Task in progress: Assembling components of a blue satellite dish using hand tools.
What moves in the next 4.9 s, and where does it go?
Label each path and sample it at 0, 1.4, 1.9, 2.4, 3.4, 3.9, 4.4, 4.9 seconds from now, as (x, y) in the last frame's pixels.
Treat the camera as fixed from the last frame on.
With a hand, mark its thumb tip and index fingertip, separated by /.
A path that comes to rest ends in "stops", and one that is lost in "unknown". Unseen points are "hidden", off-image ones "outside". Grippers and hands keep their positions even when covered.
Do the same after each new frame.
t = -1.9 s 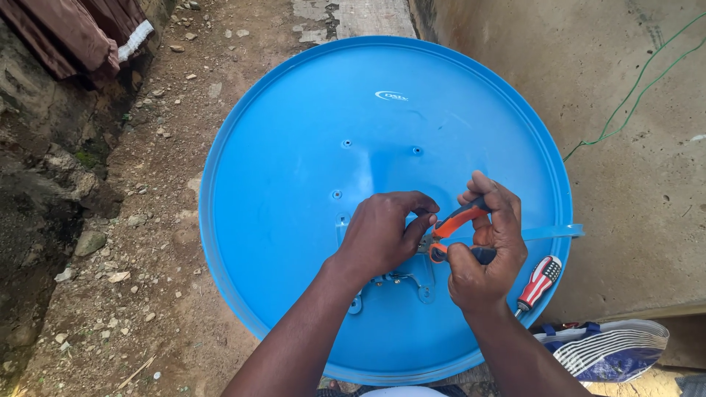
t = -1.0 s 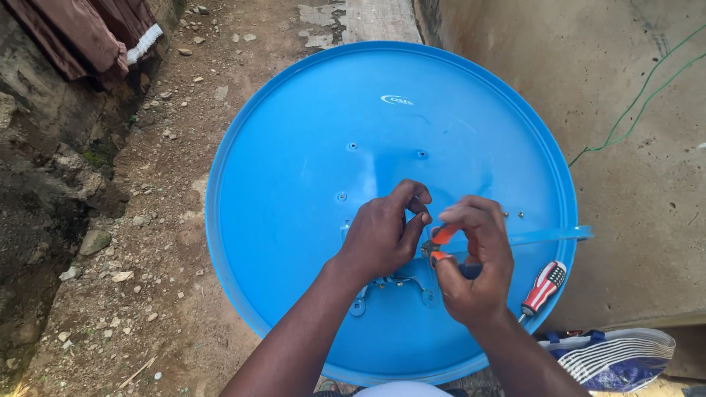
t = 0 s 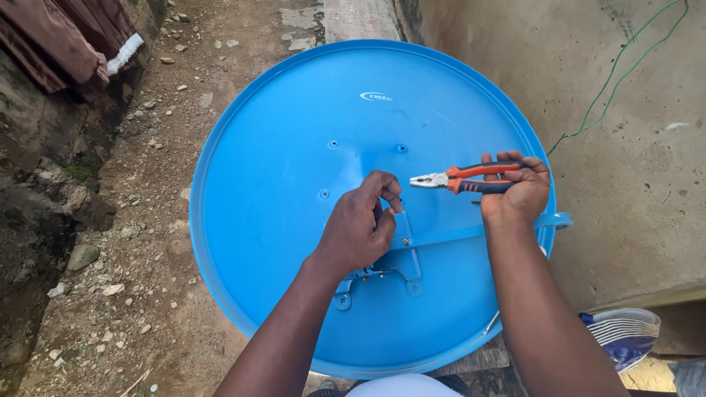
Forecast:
orange and black pliers: (463, 179) (464, 191) (450, 192) (427, 221) (409, 228) (420, 231) (427, 236) (422, 222)
blue mounting bracket with arm: (404, 247) (400, 253) (397, 248) (391, 259) (391, 260) (396, 260) (395, 260) (383, 261)
left hand: (386, 217)/(396, 191) (390, 209)/(397, 199) (391, 213)/(394, 204) (425, 208)/(430, 155) (422, 208)/(434, 186) (421, 222)/(426, 199) (422, 258)/(418, 227) (421, 269)/(418, 221)
right hand: (505, 175)/(523, 157) (409, 233)/(408, 229) (467, 168)/(483, 191) (427, 191)/(441, 157) (426, 232)/(441, 233) (432, 211)/(441, 174) (441, 238)/(430, 222) (436, 245)/(417, 223)

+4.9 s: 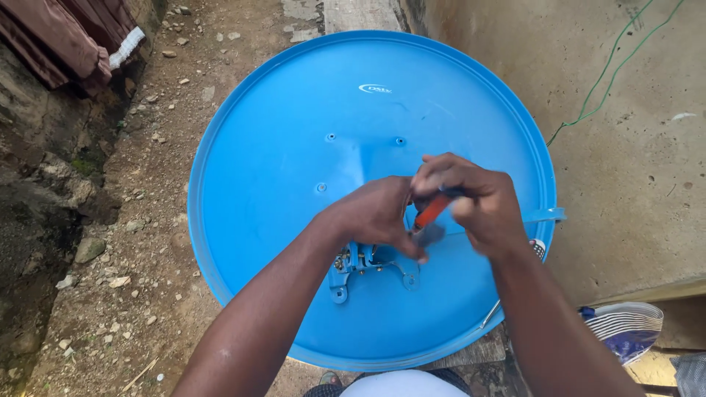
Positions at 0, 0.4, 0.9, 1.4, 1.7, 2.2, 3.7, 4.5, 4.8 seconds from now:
orange and black pliers: (432, 210) (430, 214) (434, 220) (422, 220) (442, 200) (423, 203) (435, 214) (434, 210) (431, 217)
blue mounting bracket with arm: (388, 254) (393, 253) (397, 254) (385, 259) (388, 258) (392, 237) (394, 244) stops
left hand: (426, 262)/(422, 214) (427, 244)/(415, 207) (433, 232)/(415, 210) (415, 251)/(424, 205) (411, 245)/(421, 208) (403, 224)/(400, 196) (418, 245)/(427, 203) (436, 217)/(416, 190) (420, 216)/(402, 196)
right hand: (443, 235)/(423, 215) (449, 197)/(446, 183) (485, 214)/(476, 197) (458, 196)/(449, 176) (414, 196)/(454, 152) (431, 209)/(411, 155) (453, 212)/(438, 202) (436, 168)/(453, 157) (452, 183)/(441, 176)

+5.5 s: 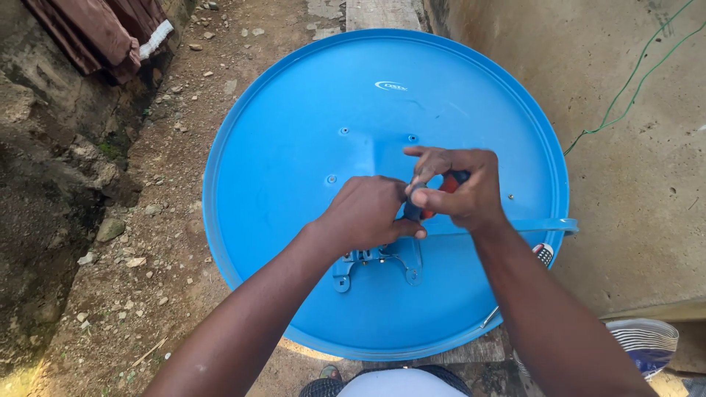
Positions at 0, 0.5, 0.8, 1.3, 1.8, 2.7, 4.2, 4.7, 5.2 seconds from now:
orange and black pliers: (428, 204) (439, 209) (416, 197) (420, 220) (429, 191) (423, 212) (408, 226) (417, 214) (413, 213)
left hand: (420, 233)/(407, 205) (423, 254)/(440, 210) (424, 245)/(414, 208) (423, 253)/(439, 219) (420, 247)/(429, 202) (409, 244)/(416, 232) (419, 252)/(416, 219) (424, 254)/(441, 219) (416, 252)/(412, 210)
right hand: (419, 182)/(425, 173) (443, 219)/(446, 148) (417, 179)/(448, 143) (441, 227)/(422, 198) (414, 188)/(436, 155) (395, 210)/(412, 191) (443, 234)/(419, 183) (411, 233)/(398, 169) (422, 216)/(412, 181)

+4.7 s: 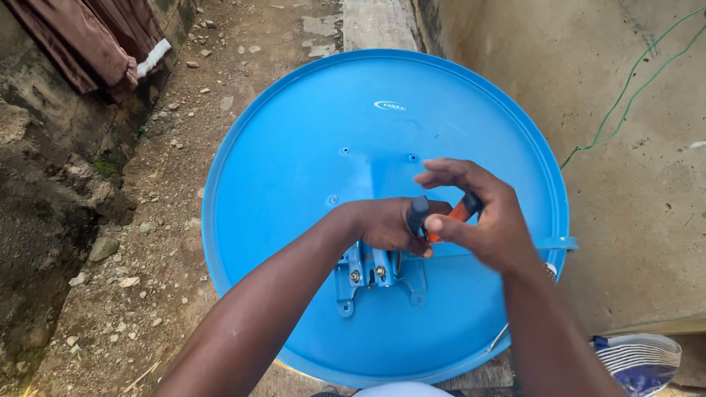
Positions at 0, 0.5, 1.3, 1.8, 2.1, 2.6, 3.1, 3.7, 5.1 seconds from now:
orange and black pliers: (441, 218) (443, 215) (486, 196) (492, 200) (492, 200) (492, 200) (492, 200) (492, 200) (461, 219)
blue mounting bracket with arm: (402, 259) (408, 255) (417, 253) (415, 258) (408, 258) (409, 254) (402, 255) (397, 240) (402, 248)
left hand: (433, 261)/(450, 229) (425, 259)/(422, 217) (421, 229)/(408, 201) (406, 220)/(401, 211) (405, 216)/(399, 210) (411, 216)/(405, 208) (397, 223)/(387, 212) (376, 225)/(388, 200) (392, 206)/(387, 190)
right hand: (424, 239)/(415, 175) (436, 223)/(429, 188) (527, 179)/(533, 169) (431, 245)/(442, 244) (405, 260)/(419, 261) (413, 259)/(417, 254) (418, 268)/(421, 252) (404, 258)/(414, 245) (463, 196)/(500, 196)

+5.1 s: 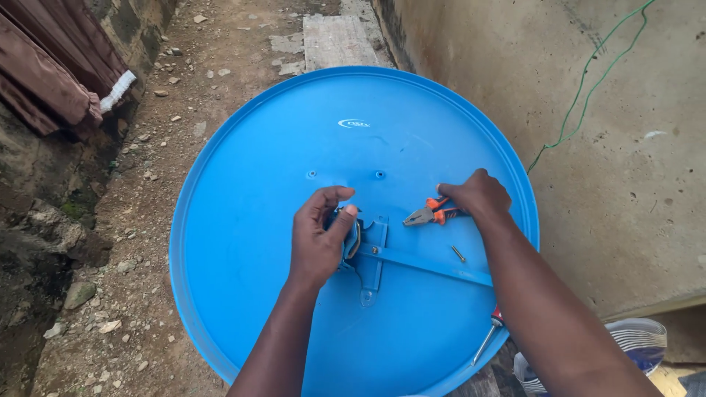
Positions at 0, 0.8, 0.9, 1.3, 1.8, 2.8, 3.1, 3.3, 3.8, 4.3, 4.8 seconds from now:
orange and black pliers: (437, 213) (379, 215) (375, 215) (369, 221) (375, 205) (380, 217) (377, 199) (380, 183) (390, 210) (383, 217) (396, 215)
left hand: (358, 211)/(353, 195) (379, 198)/(370, 159) (376, 201)/(367, 163) (373, 216)/(356, 192) (389, 248)/(379, 172) (387, 238)/(390, 200) (393, 233)/(391, 192) (396, 230)/(403, 191) (395, 219)/(385, 183) (379, 212)/(380, 199) (389, 235)/(385, 193)
right hand: (439, 189)/(477, 184) (407, 195)/(390, 175) (403, 198)/(389, 176) (355, 198)/(359, 185) (373, 218)/(364, 182) (401, 209)/(390, 191) (380, 197)/(365, 157) (343, 190)/(369, 137) (402, 202)/(364, 173) (415, 226)/(374, 170) (425, 209)/(395, 204)

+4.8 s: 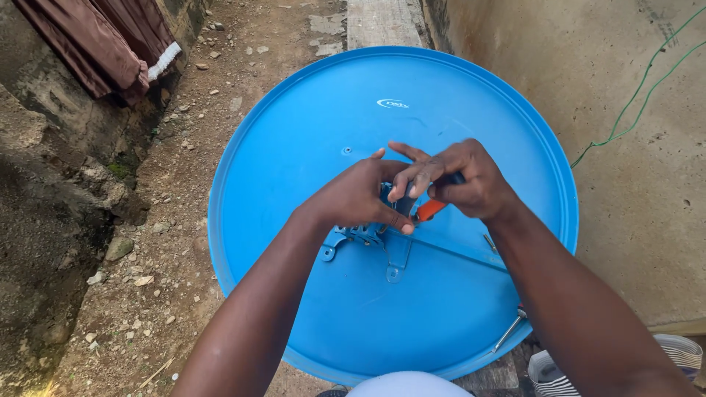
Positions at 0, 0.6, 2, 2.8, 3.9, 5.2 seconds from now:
orange and black pliers: (424, 204) (418, 183) (424, 206) (425, 202) (420, 207) (424, 174)
blue mounting bracket with arm: (399, 236) (392, 249) (398, 241) (402, 238) (399, 243) (398, 256)
left hand: (408, 228)/(407, 186) (422, 246)/(418, 189) (412, 240)/(426, 194) (415, 235)/(420, 195) (412, 242)/(422, 209) (429, 223)/(410, 193)
right hand: (448, 204)/(419, 195) (407, 190)/(422, 140) (444, 208)/(437, 196) (436, 195)/(423, 191) (442, 209)/(434, 203) (406, 174)/(428, 138)

